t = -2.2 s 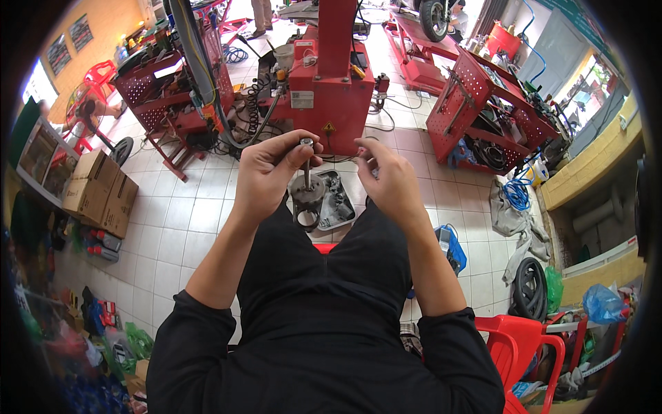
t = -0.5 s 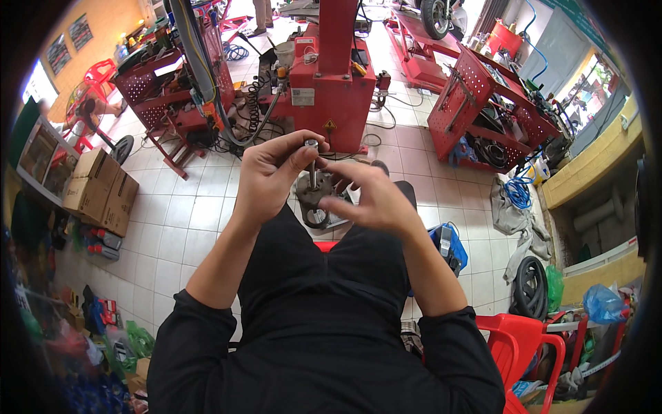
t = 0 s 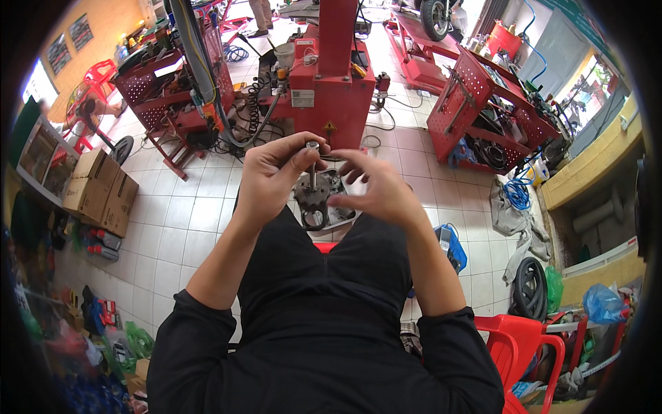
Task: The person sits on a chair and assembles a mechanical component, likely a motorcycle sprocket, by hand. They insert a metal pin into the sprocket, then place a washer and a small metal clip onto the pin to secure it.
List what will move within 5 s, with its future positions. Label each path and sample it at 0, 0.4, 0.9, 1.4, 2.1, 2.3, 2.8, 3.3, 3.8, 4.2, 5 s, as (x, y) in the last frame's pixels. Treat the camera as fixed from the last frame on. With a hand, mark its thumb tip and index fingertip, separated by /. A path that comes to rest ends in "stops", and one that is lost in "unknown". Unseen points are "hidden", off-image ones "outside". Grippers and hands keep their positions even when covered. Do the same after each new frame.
left hand: (315, 152)/(324, 143) (314, 151)/(323, 143) (318, 152)/(327, 149) (323, 157)/(331, 153) (323, 157)/(331, 154) (326, 162)/(334, 153) (317, 153)/(325, 145) (322, 158)/(330, 150) (316, 153)/(324, 145) (319, 152)/(326, 145) (321, 153)/(328, 149)
right hand: (337, 190)/(342, 156) (314, 208)/(324, 170) (344, 186)/(352, 147) (310, 220)/(317, 176) (318, 215)/(320, 173) (310, 222)/(315, 176) (337, 193)/(339, 156) (316, 221)/(320, 165) (312, 212)/(319, 163) (341, 186)/(347, 148) (356, 168)/(363, 142)

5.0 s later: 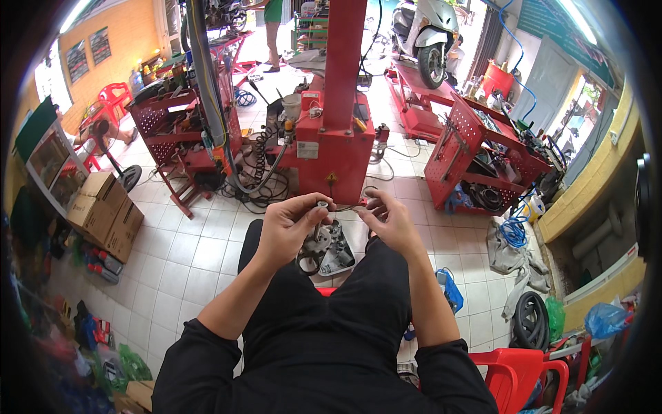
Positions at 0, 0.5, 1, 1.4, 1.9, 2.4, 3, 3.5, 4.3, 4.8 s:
right hand: (355, 220)/(361, 196) (320, 262)/(321, 220) (322, 255)/(323, 215) (334, 244)/(337, 207) (320, 257)/(321, 216) (356, 217)/(359, 195) (339, 234)/(341, 207) (315, 255)/(323, 215) (317, 253)/(322, 217) (358, 211)/(361, 194)

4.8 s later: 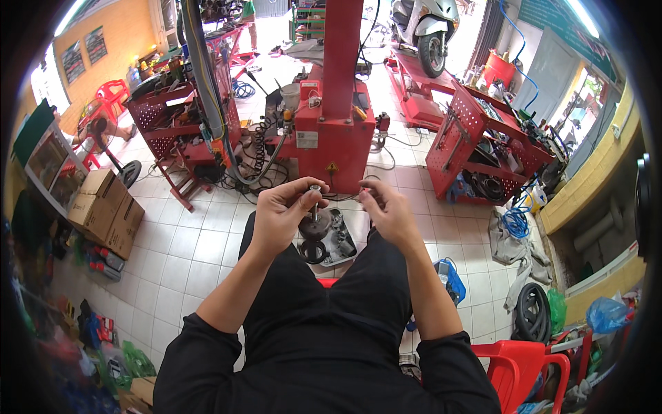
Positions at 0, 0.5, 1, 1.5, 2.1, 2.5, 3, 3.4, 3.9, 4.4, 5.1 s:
grey metal housing with shaft: (314, 225) (320, 226) (320, 224) (321, 226) (321, 222) (321, 219) (319, 221) (325, 216) (321, 228) (315, 223) (323, 224)
left hand: (316, 191)/(323, 187) (320, 195)/(326, 188) (319, 195)/(325, 188) (319, 204)/(318, 190) (322, 202)/(323, 191) (322, 203)/(322, 190) (320, 201)/(319, 187) (323, 203)/(323, 190) (325, 207)/(326, 193) (318, 199)/(319, 189) (324, 209)/(325, 198)
right hand: (358, 201)/(361, 183) (316, 244)/(321, 202) (322, 240)/(324, 204) (313, 245)/(324, 209) (348, 204)/(342, 192) (327, 229)/(328, 200) (322, 237)/(328, 201) (354, 199)/(353, 186) (312, 253)/(320, 204) (344, 203)/(338, 188) (368, 185)/(356, 182)

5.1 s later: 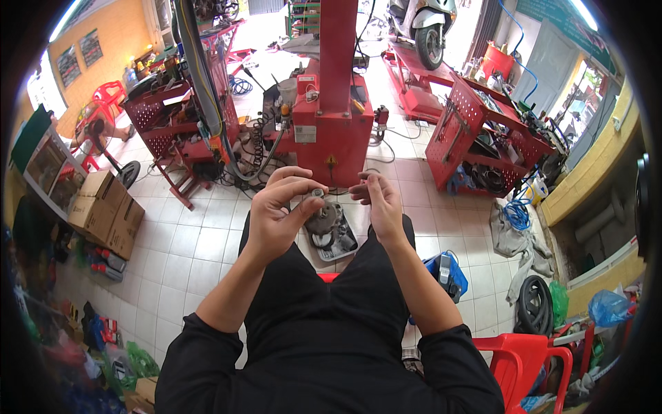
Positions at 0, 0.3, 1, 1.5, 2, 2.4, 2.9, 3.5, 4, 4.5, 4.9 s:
right hand: (367, 178)/(355, 176) (317, 247)/(321, 199) (345, 202)/(337, 185) (337, 218)/(338, 185) (316, 245)/(324, 201) (351, 193)/(358, 170) (316, 240)/(324, 196) (322, 228)/(328, 193) (344, 201)/(358, 167) (326, 224)/(329, 197) (364, 186)/(367, 173)

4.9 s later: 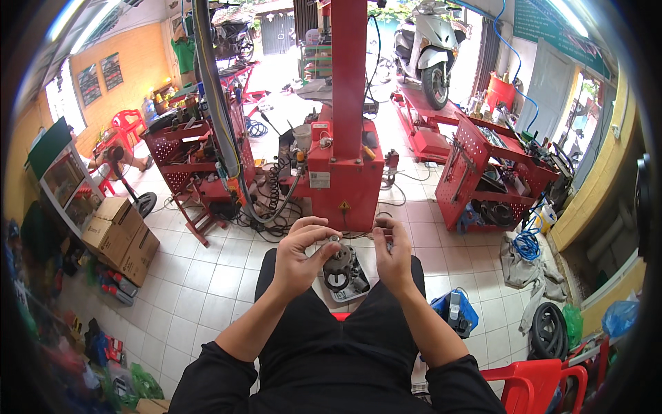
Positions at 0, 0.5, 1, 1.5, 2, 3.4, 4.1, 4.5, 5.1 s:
right hand: (374, 232)/(378, 220) (328, 277)/(342, 242) (346, 258)/(354, 234) (348, 257)/(368, 221) (330, 277)/(342, 240) (354, 254)/(356, 229) (371, 238)/(379, 217) (330, 281)/(350, 238) (389, 230)/(392, 210)

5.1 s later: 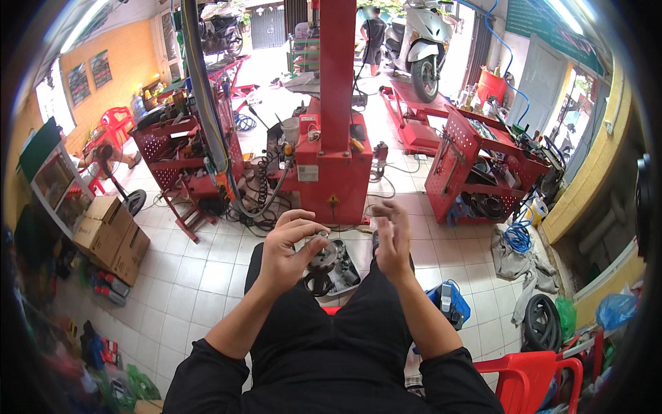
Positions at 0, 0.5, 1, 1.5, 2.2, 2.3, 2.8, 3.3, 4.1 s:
right hand: (377, 222)/(380, 202) (331, 264)/(338, 231) (335, 264)/(342, 224) (366, 223)/(367, 208) (339, 249)/(343, 221) (365, 220)/(362, 210) (320, 268)/(331, 231) (347, 239)/(349, 217) (353, 236)/(360, 214)

